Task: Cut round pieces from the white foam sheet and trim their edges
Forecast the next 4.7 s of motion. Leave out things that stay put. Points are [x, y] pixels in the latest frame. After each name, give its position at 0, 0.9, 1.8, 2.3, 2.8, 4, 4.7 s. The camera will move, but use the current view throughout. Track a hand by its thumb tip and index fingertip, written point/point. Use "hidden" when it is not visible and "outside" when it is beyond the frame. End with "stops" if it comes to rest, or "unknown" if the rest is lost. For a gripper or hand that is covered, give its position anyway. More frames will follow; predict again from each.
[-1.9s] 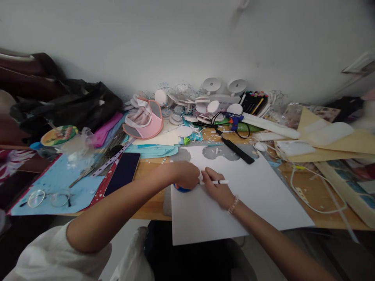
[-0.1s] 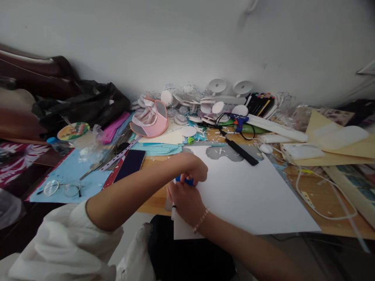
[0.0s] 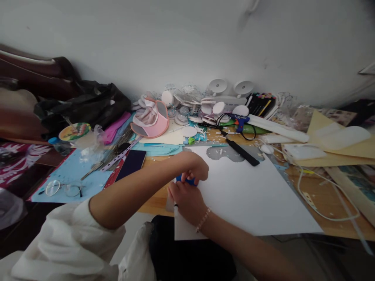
white marker pen: [176, 205] [167, 163] [191, 144] [244, 180] [251, 210] [163, 185] [178, 224]
blue round lid: [187, 180] [182, 181] [186, 177] [189, 176] [189, 176] [188, 178] [175, 144]
left hand: [201, 182]/[194, 186] [202, 192]/[203, 188] [200, 193]/[200, 194] [195, 183]/[195, 186] [204, 208]/[208, 202] [156, 192]/[156, 208] [165, 203]/[177, 236]
right hand: [174, 191]/[174, 196] [158, 166]/[171, 172] [180, 143]/[185, 152] [236, 159]/[227, 179] [239, 189]/[227, 214] [190, 195]/[188, 169] [184, 223]/[197, 224]

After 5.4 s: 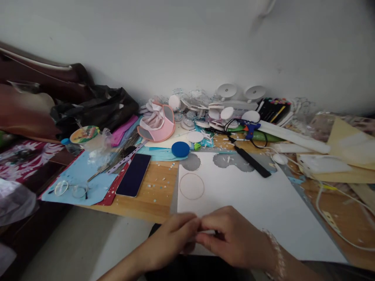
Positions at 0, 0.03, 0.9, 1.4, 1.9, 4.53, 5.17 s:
white marker pen: [202, 232] [205, 231] [158, 176] stops
black utility knife: [253, 162] [253, 162] [262, 165] [248, 205] [220, 221] [226, 158] [223, 161]
left hand: [200, 215]/[201, 240] [200, 219]/[196, 247] [181, 223]/[193, 213] [207, 256]/[222, 238] [208, 218]/[222, 211] unknown
right hand: [198, 237]/[208, 245] [200, 233]/[208, 241] [268, 172]/[260, 177] [254, 219]/[244, 218] [268, 241]/[220, 218] [205, 159]/[210, 166] [202, 161]/[207, 167]

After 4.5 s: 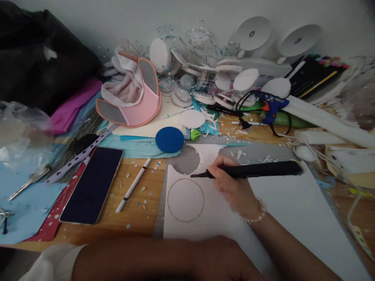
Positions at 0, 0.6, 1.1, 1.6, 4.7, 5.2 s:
black utility knife: [249, 170] [244, 176] [244, 178] [247, 181] [273, 205] [269, 226]
right hand: [208, 166]/[216, 177] [203, 169]/[212, 179] [202, 171]/[215, 183] [205, 171]/[218, 186] [220, 191]/[218, 189] [214, 198]/[218, 198]

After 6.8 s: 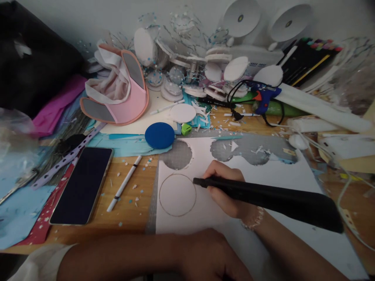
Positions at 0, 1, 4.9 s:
black utility knife: [268, 198] [242, 162] [250, 231]
right hand: [211, 186]/[211, 188] [206, 176]/[203, 174] [203, 237]/[194, 238]

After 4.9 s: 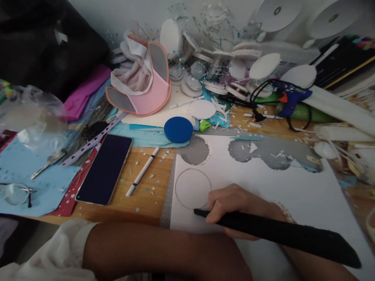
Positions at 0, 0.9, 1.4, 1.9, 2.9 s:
black utility knife: [275, 231] [276, 209] [268, 197] [275, 184] [248, 165]
right hand: [221, 231]/[213, 230] [224, 221]/[216, 217] [228, 212]/[217, 210] [235, 201]/[230, 191] [222, 194]/[218, 185]

